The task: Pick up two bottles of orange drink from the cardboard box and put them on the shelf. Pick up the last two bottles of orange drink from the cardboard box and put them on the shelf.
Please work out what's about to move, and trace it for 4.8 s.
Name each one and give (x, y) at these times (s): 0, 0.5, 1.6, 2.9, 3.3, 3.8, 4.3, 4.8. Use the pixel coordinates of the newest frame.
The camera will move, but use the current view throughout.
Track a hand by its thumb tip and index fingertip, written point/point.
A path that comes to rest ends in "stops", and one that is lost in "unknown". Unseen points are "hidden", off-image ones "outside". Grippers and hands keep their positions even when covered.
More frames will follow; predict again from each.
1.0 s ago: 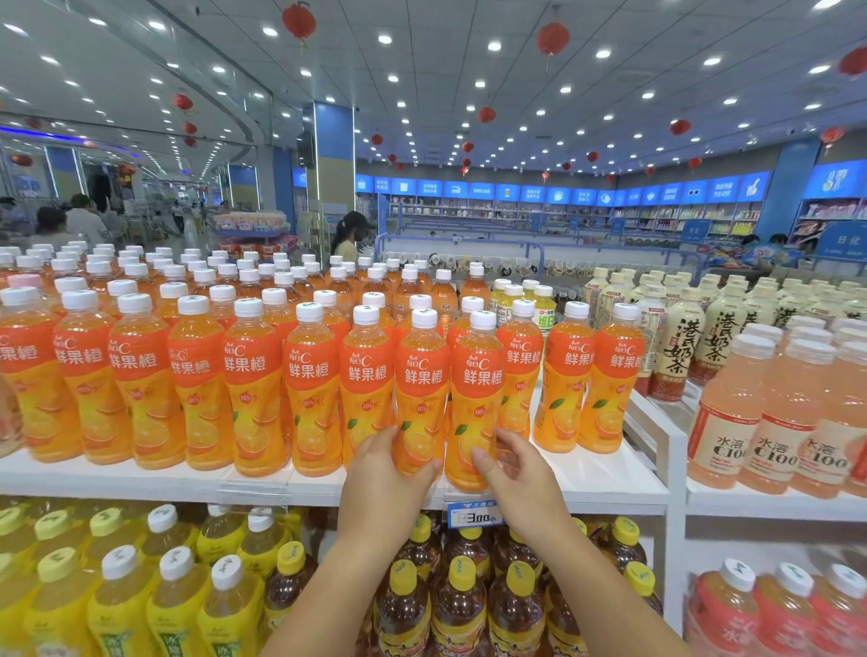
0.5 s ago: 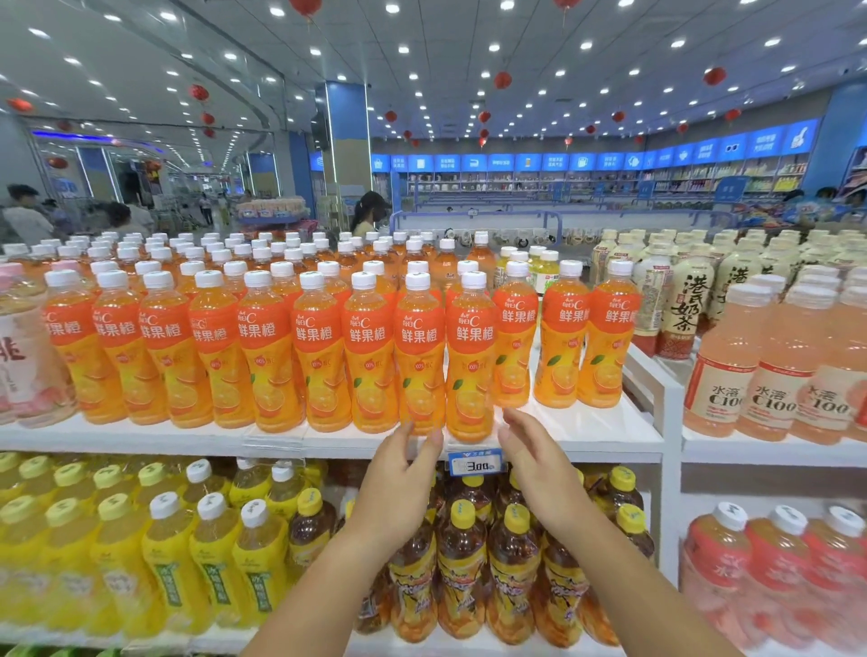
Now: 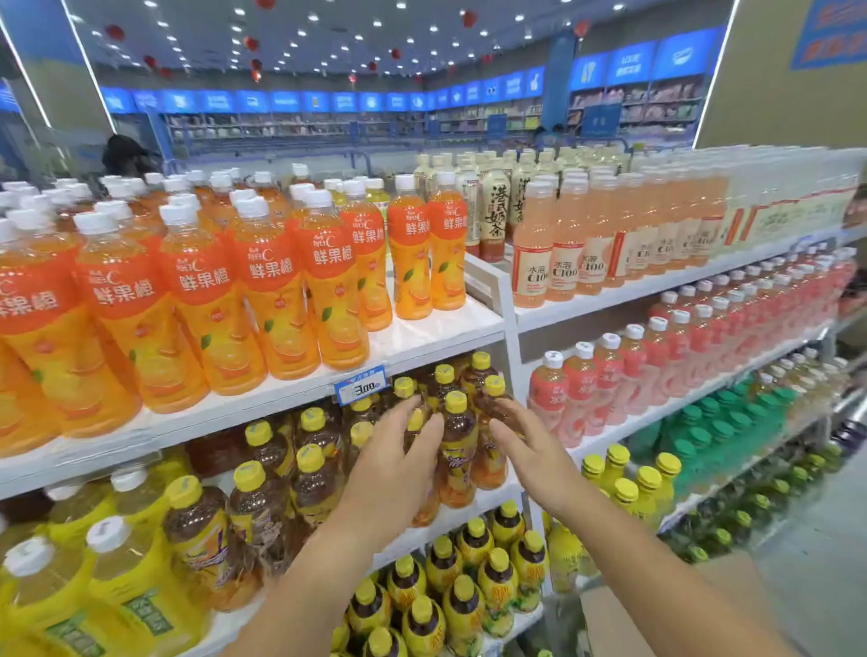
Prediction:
orange drink bottle with white cap: hidden outside outside outside outside outside (791, 630) (621, 456)
orange drink bottle with white cap: hidden outside outside outside outside outside outside (749, 481)
left hand: (437, 410)/(421, 387) (667, 624)/(630, 584) outside outside outside outside outside/(784, 631) (640, 493)/(616, 447)
right hand: (487, 415)/(493, 393) outside outside outside outside outside outside (711, 507)/(739, 449)

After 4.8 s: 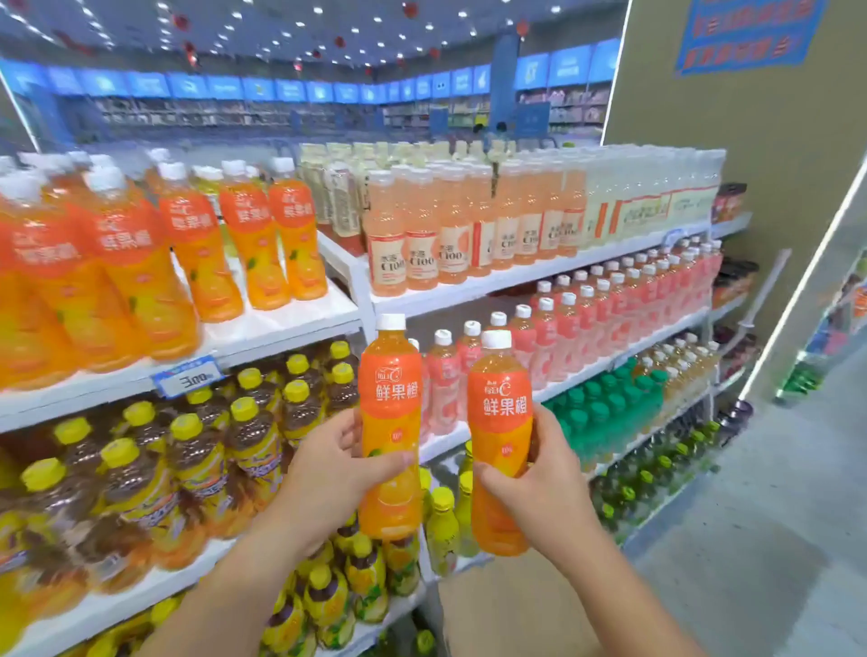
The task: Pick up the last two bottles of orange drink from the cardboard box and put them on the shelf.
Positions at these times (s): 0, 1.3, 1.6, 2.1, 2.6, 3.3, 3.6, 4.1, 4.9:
orange drink bottle with white cap: (390, 428) (223, 258) (218, 258) (218, 259) (206, 255) stops
orange drink bottle with white cap: (500, 443) (287, 252) (288, 248) (284, 250) (274, 247) (268, 246) stops
left hand: (413, 462)/(398, 421) (247, 270)/(219, 234) (243, 269)/(207, 231) (249, 290)/(196, 255) (238, 292)/(190, 258) (234, 289)/(187, 270) (238, 290)/(194, 277) (238, 289)/(193, 278) (238, 303)/(210, 288)
right hand: (477, 470)/(502, 416) (275, 277)/(285, 230) (273, 273)/(286, 226) (269, 292)/(280, 268) (261, 289)/(275, 270) (262, 297)/(269, 271) (263, 299)/(269, 273) (260, 297)/(267, 268) (271, 294)/(279, 268)

